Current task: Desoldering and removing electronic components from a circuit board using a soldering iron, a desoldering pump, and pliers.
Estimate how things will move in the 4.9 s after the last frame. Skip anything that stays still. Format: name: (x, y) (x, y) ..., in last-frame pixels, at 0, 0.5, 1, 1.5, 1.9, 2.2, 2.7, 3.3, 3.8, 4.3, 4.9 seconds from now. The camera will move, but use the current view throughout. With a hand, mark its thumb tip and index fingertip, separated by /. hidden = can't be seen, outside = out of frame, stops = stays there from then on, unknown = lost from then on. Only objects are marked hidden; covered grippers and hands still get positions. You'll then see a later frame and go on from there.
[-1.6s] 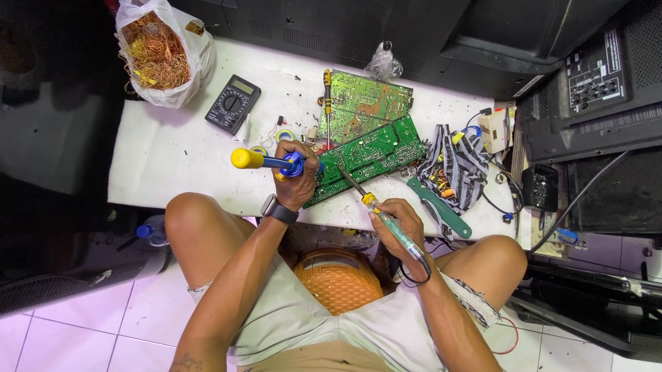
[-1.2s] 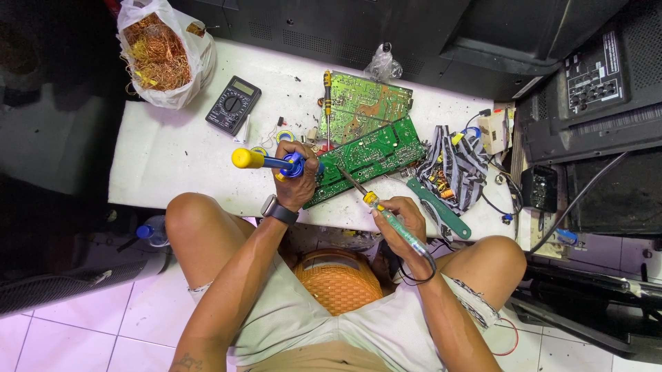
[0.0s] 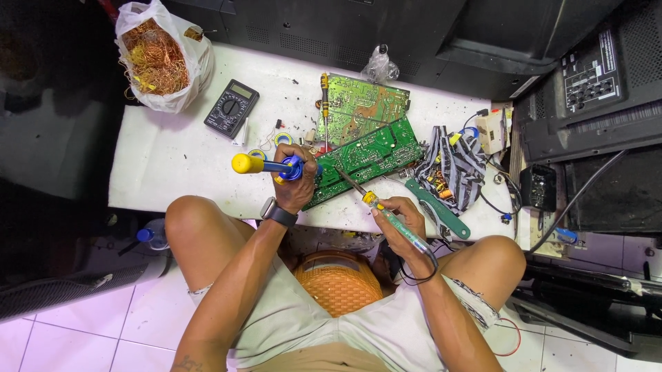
blue and yellow desoldering pump: (289, 167) (312, 178) (294, 168) stops
left hand: (314, 159)/(303, 157) (341, 174)/(322, 169) (323, 161)/(310, 159) stops

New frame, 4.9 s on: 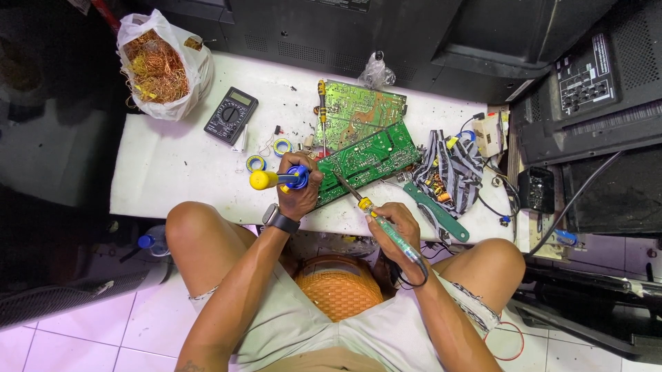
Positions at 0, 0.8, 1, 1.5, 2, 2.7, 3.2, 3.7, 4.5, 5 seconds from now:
blue and yellow desoldering pump: (294, 178) (291, 147) (300, 143) (306, 142) (330, 170) (332, 233) (343, 258) (350, 269) (292, 161) (299, 169)
soldering iron: (382, 223) (385, 223) (384, 223) (384, 222) (393, 226) (449, 229) (429, 259) (415, 255) (405, 216) (398, 214)
left hand: (320, 170)/(307, 166) (294, 170)/(294, 127) (305, 163)/(300, 124) (313, 159)/(306, 126) (343, 188)/(335, 154) (323, 234)/(334, 225) (361, 260)/(366, 256) (388, 278)/(397, 265) (302, 168)/(296, 157) (315, 188)/(299, 167)
right hand: (369, 218)/(375, 213) (371, 215)/(377, 209) (371, 215)/(377, 210) (370, 215)/(376, 211) (376, 222)/(383, 217) (441, 219)/(446, 210) (422, 256)/(424, 244) (405, 253)/(409, 245) (391, 207)/(396, 201) (380, 204)/(382, 198)

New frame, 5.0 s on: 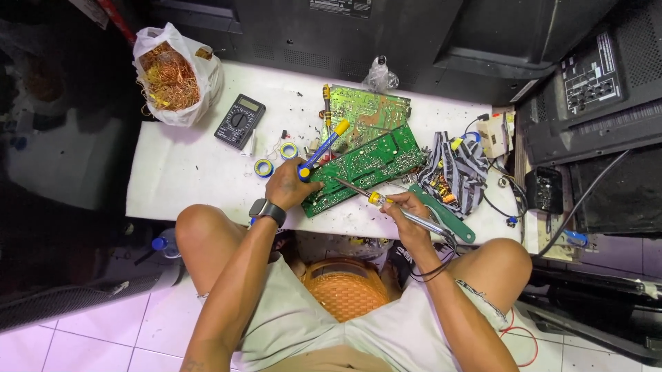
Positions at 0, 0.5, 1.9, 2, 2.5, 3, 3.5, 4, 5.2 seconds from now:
blue and yellow desoldering pump: (305, 170) (306, 169) (307, 173) (307, 174) (310, 207) (311, 207) (320, 217) (321, 220) (275, 216)
left hand: (321, 189)/(305, 168) (321, 187)/(307, 168) (321, 188)/(307, 168) (321, 188)/(307, 167) (313, 216)/(316, 201) (312, 213)/(315, 202) (320, 223)/(324, 215) (317, 224)/(320, 219) (297, 229)/(295, 221)

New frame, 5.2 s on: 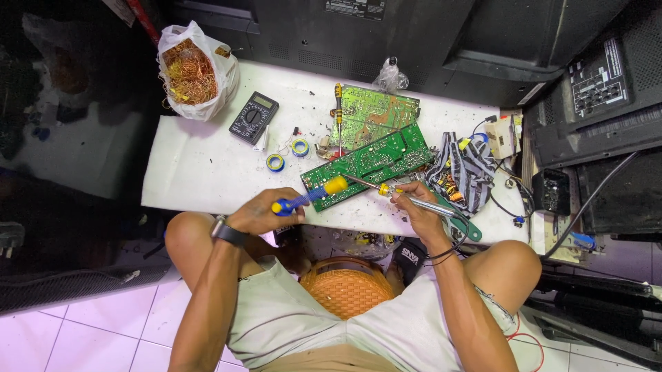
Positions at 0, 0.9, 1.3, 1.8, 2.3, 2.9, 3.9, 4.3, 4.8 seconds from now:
blue and yellow desoldering pump: (287, 206) (319, 173) (308, 174) (311, 176) (314, 176) (314, 176) (293, 167) stops
soldering iron: (413, 200) (409, 203) (409, 203) (409, 203) (409, 201) (410, 202) (393, 223) (395, 221) (397, 219)
left hand: (308, 219)/(306, 212) (334, 181)/(331, 167) (322, 184)/(322, 171) (327, 183)/(324, 177) (326, 185)/(326, 177) (326, 183)/(325, 177) (304, 172)/(302, 165) stops
right hand: (393, 194)/(397, 188) (392, 196)/(396, 188) (392, 195)/(396, 188) (392, 195)/(394, 188) (392, 194)/(396, 187) (393, 194)/(396, 188) (378, 215)/(385, 209) (383, 213)/(388, 208) (384, 212)/(389, 206)

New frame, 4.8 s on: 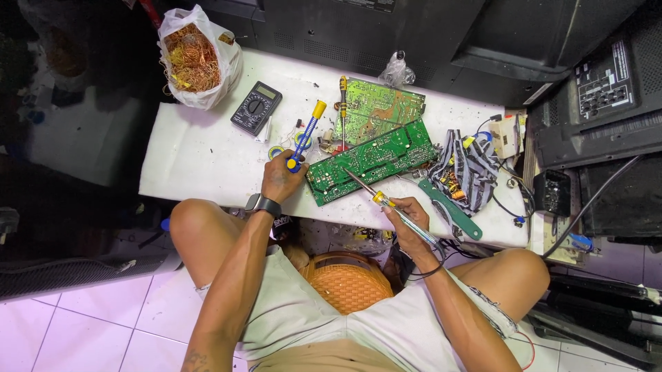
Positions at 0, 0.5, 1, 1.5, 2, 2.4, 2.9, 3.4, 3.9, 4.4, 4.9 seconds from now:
blue and yellow desoldering pump: (295, 161) (295, 161) (297, 159) (305, 117) (301, 117) (288, 117) stops
left hand: (307, 166)/(303, 160) (307, 166)/(303, 160) (306, 166)/(299, 151) (310, 131)/(304, 102) (311, 132)/(298, 102) (347, 133)/(334, 116) (348, 148)/(346, 133) (349, 151)/(344, 133) (349, 148)/(345, 133) (349, 150)/(348, 137) (345, 155)/(346, 146)

